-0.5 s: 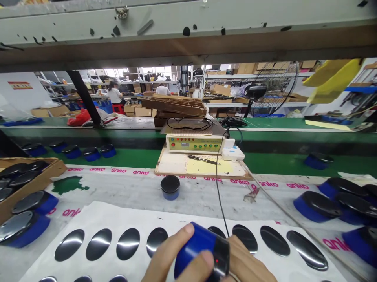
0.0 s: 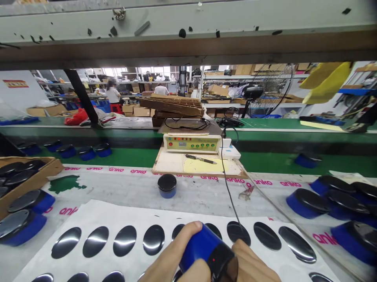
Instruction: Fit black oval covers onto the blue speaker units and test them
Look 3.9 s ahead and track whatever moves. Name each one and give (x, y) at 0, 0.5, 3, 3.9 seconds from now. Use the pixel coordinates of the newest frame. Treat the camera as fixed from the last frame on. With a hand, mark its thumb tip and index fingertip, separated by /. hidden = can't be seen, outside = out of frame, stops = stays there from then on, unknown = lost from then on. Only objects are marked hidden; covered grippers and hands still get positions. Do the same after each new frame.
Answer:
blue speaker with black top: (308, 160) (308, 160) (308, 160) (235, 172)
black test cable with plug: hidden (251, 200) (259, 200) (242, 145)

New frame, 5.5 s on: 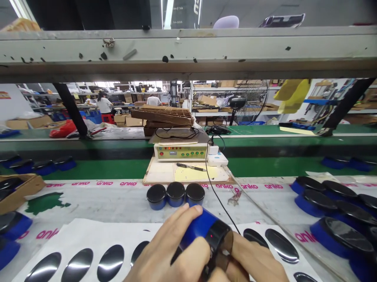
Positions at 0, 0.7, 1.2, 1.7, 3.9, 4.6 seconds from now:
blue speaker with black top: (306, 186) (311, 200) (227, 200) (178, 216) (205, 215) (213, 195)
blue speaker with black top: hidden hidden hidden hidden (326, 200) (265, 189)
black test cable with plug: hidden (252, 178) (204, 176) (214, 190) (233, 200) (301, 185)

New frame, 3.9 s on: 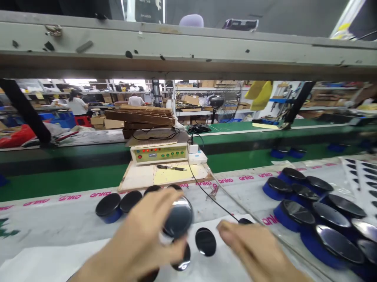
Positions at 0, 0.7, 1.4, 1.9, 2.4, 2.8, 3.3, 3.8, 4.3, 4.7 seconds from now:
blue speaker with black top: (177, 218) (191, 197) stops
blue speaker with black top: (277, 188) (232, 183) (155, 227) (171, 231) (188, 245) (181, 255) (183, 237) (76, 197) (86, 207) (88, 211)
black test cable with plug: (209, 196) (263, 175) (205, 183) (194, 187) (175, 181) (181, 179) (178, 181) (221, 191) (192, 166) (192, 166)
left hand: (180, 227)/(186, 192) (197, 168)/(208, 166) (143, 222)/(166, 192) (193, 254)/(168, 191) (211, 276)/(196, 204) outside/(191, 200) (201, 255)/(185, 190) (81, 183)/(93, 181) (89, 197)/(103, 194) (92, 200)/(103, 195)
right hand: (232, 231)/(227, 241) (236, 195)/(232, 169) (193, 226)/(202, 238) (201, 221)/(192, 226) (197, 232)/(193, 237) (200, 245)/(196, 256) (197, 242)/(193, 251) (231, 189)/(238, 191) (156, 177)/(156, 174) (153, 178)/(153, 176)

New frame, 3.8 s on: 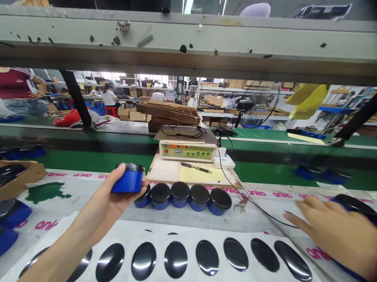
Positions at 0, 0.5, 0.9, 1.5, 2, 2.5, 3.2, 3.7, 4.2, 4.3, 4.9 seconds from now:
blue speaker with black top: (128, 179) (129, 190) (130, 194) (130, 194) (131, 196) (130, 197) (134, 197) (134, 202) (102, 185) (78, 177) hidden
black test cable with plug: (253, 204) (220, 170) stops
left hand: (127, 167)/(135, 167) (129, 181)/(140, 181) (131, 184)/(139, 181) (130, 184)/(138, 181) (131, 184)/(139, 182) (131, 184)/(139, 182) (146, 204)/(138, 177) (148, 212)/(139, 177) (122, 196)/(108, 160) (100, 184)/(82, 153) unknown
right hand: (281, 207)/(288, 210) (181, 174)/(180, 171) (178, 175)/(178, 172) (177, 174)/(176, 171) (177, 174)/(176, 172) (177, 174)/(176, 171) (146, 181)/(150, 188) (142, 185)/(143, 185) (106, 152)/(105, 165) (112, 142)/(104, 154) (216, 181)/(208, 174)

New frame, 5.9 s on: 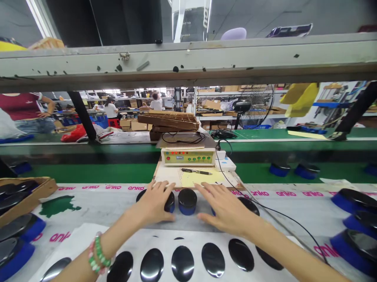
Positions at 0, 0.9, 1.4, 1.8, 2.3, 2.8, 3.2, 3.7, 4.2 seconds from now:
blue speaker with black top: (167, 202) (177, 214) (191, 256) (145, 273) (124, 215) stops
blue speaker with black top: (187, 201) (187, 201) (187, 201) (195, 192) (202, 189) (199, 223) (164, 254) (152, 211) (146, 200)
blue speaker with black top: (217, 207) (220, 205) (220, 205) (220, 205) (220, 205) (220, 205) (220, 205) (220, 199) (219, 195)
blue speaker with black top: (142, 197) (142, 197) (142, 197) (142, 197) (159, 196) (198, 192) stops
left hand: (177, 217)/(179, 185) (179, 223)/(172, 186) (178, 261)/(186, 221) outside/(156, 243) (162, 204)/(165, 181) (177, 197)/(179, 183) (171, 272)/(163, 222) (154, 214)/(153, 193) (152, 196)/(145, 182)
right hand: (198, 215)/(195, 185) (180, 220)/(167, 191) (183, 246)/(178, 234) (190, 194)/(186, 184) (203, 182)/(198, 178) (201, 231)/(188, 207) (187, 227)/(181, 205) (216, 206)/(215, 187) (250, 162)/(251, 156)

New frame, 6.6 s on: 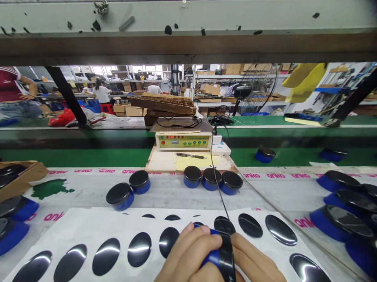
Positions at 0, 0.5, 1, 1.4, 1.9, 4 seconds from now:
blue speaker with black top: (265, 155) (265, 155) (259, 155) (207, 200) (188, 215) (185, 202)
black test cable with plug: hidden hidden (245, 168) (218, 160) (255, 183) (258, 189)

